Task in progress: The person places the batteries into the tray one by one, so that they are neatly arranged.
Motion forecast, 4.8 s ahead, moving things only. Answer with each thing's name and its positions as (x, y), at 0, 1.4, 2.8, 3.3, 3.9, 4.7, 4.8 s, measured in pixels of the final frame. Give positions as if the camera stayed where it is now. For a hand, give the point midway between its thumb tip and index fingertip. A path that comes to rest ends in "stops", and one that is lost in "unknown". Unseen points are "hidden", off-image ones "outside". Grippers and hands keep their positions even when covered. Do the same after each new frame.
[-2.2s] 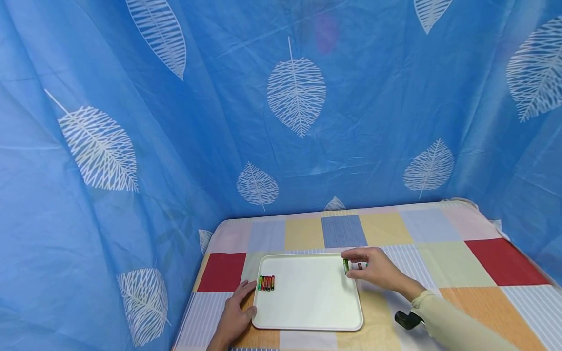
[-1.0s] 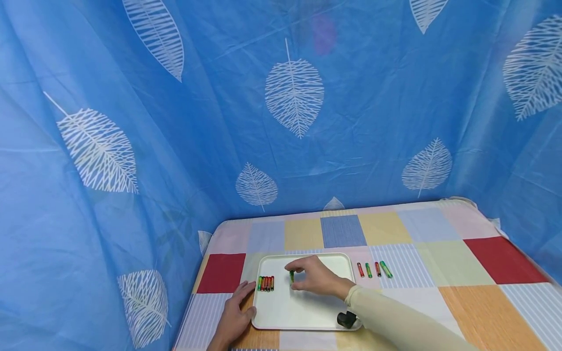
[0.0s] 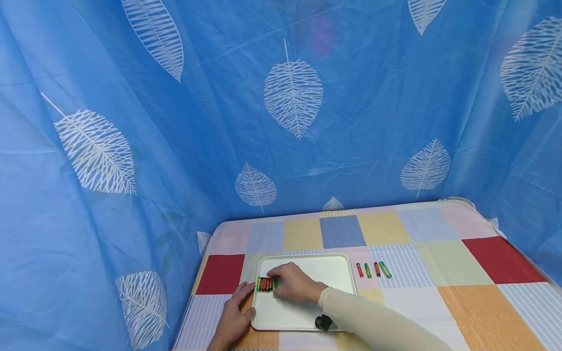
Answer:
right hand: (272, 287) (276, 285) (330, 270) (360, 264) (386, 264) stops

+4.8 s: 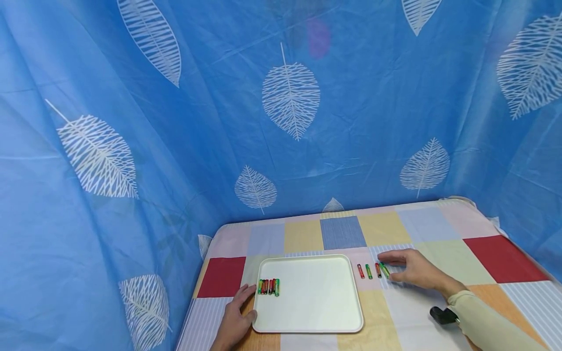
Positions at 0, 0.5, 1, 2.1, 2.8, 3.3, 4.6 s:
green battery: (385, 270) (385, 269) (388, 268) (344, 265) (304, 273) (287, 280) (279, 286)
right hand: (384, 269) (383, 270) (386, 268) (344, 265) (303, 274) (285, 283) (276, 288)

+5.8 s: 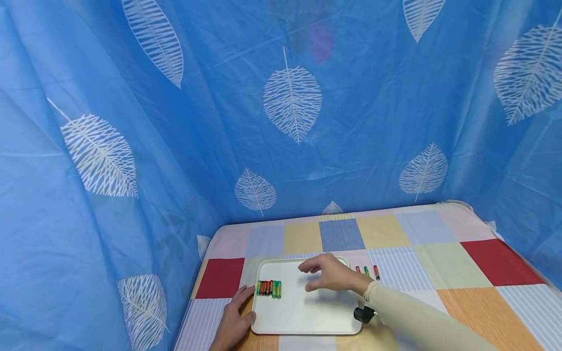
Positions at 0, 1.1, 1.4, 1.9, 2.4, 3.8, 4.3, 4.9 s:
red and black battery: (376, 272) (376, 272) (376, 272) (376, 272) (377, 272) (370, 266) (356, 265) (335, 270)
right hand: (304, 281) (357, 266) (369, 266) (376, 269) (376, 272) (370, 266) (356, 265) (335, 271)

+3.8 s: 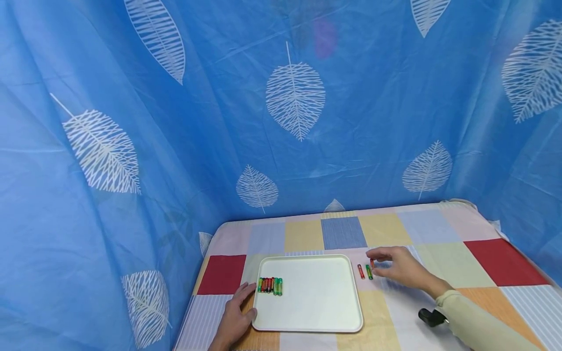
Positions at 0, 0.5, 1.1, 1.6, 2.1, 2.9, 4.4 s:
red and black battery: (372, 265) (359, 264) (337, 269) (314, 276) (296, 277) (284, 284) (285, 286)
right hand: (372, 264) (358, 263) (336, 270) (313, 276) (294, 278) (282, 286) (309, 271)

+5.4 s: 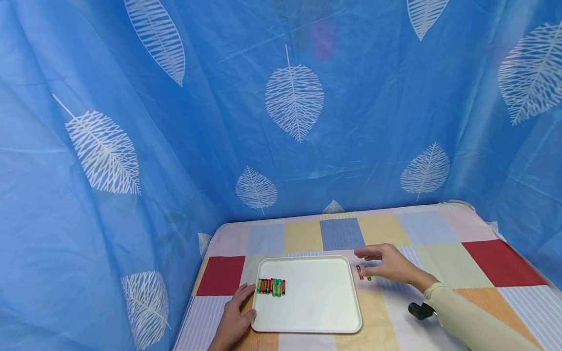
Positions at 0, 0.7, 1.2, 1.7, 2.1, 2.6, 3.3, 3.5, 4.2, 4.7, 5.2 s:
green battery: (369, 277) (369, 277) (367, 272) (368, 272) (367, 272) (366, 268) (342, 270) (335, 272) (309, 277) (295, 281) (288, 284)
right hand: (360, 263) (367, 271) (366, 272) (366, 272) (365, 271) (366, 266) (342, 271) (334, 273) (308, 278) (293, 281) (286, 285)

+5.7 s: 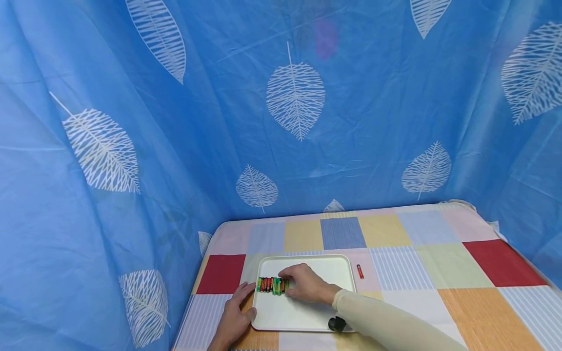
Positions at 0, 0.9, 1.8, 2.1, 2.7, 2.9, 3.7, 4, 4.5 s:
right hand: (284, 286) (288, 281) (314, 266) (327, 264) (350, 264) (355, 267) stops

